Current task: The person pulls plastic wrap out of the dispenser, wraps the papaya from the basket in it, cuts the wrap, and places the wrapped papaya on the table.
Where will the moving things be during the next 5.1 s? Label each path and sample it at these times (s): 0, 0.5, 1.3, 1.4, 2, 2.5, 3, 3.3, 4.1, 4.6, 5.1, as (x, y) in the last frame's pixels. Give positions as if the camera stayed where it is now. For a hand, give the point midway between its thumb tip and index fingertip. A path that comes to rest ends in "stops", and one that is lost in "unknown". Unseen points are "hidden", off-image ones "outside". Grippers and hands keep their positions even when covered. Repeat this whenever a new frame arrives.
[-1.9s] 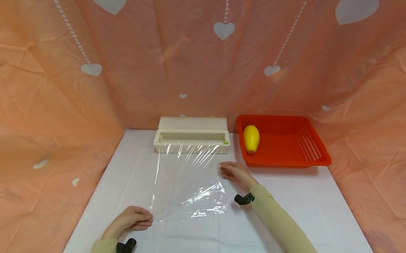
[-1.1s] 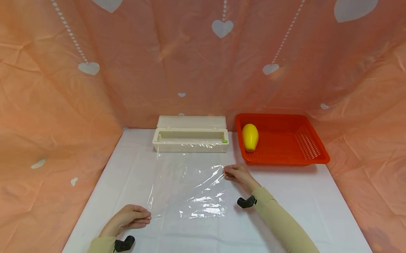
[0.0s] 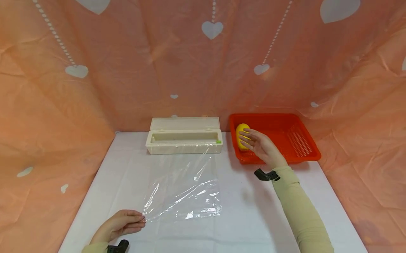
yellow papaya: (242, 136) (242, 136) (242, 136) (242, 136) (243, 136) (244, 136) (246, 135) (250, 132) (240, 130) (220, 140) (208, 157)
right hand: (243, 130) (257, 125) (253, 127) (252, 127) (246, 132) (245, 134) (250, 132) (252, 129) (242, 127) (222, 135) (208, 151)

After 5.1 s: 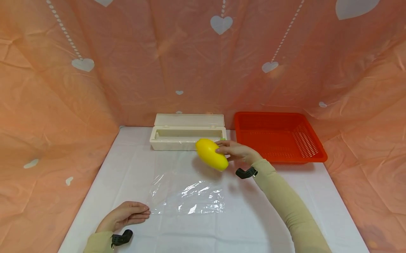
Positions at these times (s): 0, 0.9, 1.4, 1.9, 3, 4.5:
yellow papaya: (211, 155) (191, 179) stops
right hand: (212, 148) (188, 173) (188, 175) (187, 175) (189, 173) (224, 186)

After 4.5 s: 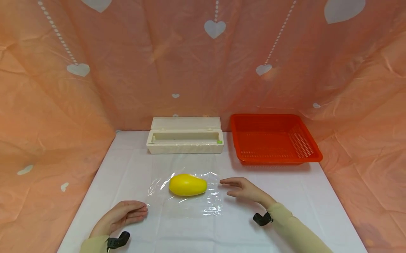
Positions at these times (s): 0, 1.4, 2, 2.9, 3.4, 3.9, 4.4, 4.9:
clear plastic wrap sheet: (185, 188) (184, 186) (184, 184) (184, 180) (184, 178) (185, 175) stops
left hand: (143, 207) (145, 200) (143, 203) (145, 195) (145, 184) (152, 172) (157, 173) (156, 173)
right hand: (221, 188) (216, 202) (219, 199) (212, 182) (211, 178) (214, 174) (213, 172) (210, 174)

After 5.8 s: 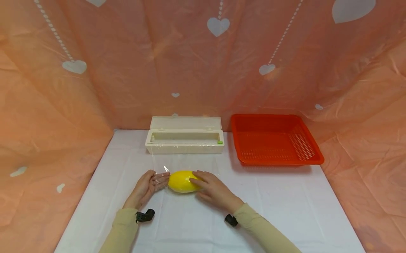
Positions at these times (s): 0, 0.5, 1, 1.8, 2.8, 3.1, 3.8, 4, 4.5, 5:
yellow papaya: (187, 181) (187, 179) (187, 178) (188, 174) (189, 165) (189, 163) (188, 160) stops
clear plastic wrap sheet: (184, 176) (183, 175) (185, 174) (186, 171) (187, 163) (188, 162) (187, 160) stops
left hand: (154, 174) (137, 176) (169, 179) (171, 176) (173, 161) (173, 161) (166, 158) (165, 157) (162, 159) (154, 163)
right hand: (191, 188) (192, 183) (192, 183) (198, 174) (200, 163) (202, 161) (202, 159) (207, 161) (211, 155) (212, 154)

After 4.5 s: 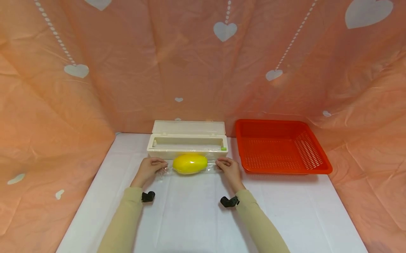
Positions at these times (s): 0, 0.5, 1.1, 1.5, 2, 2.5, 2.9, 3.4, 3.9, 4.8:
left hand: (164, 164) (156, 169) (156, 165) (156, 166) (157, 165) (158, 166) (155, 167) (157, 167) (156, 167) (143, 165)

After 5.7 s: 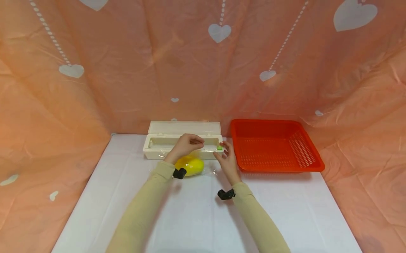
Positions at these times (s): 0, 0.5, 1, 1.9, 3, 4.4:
left hand: (201, 144) (214, 147) (216, 146) (217, 147) (217, 148) (212, 148)

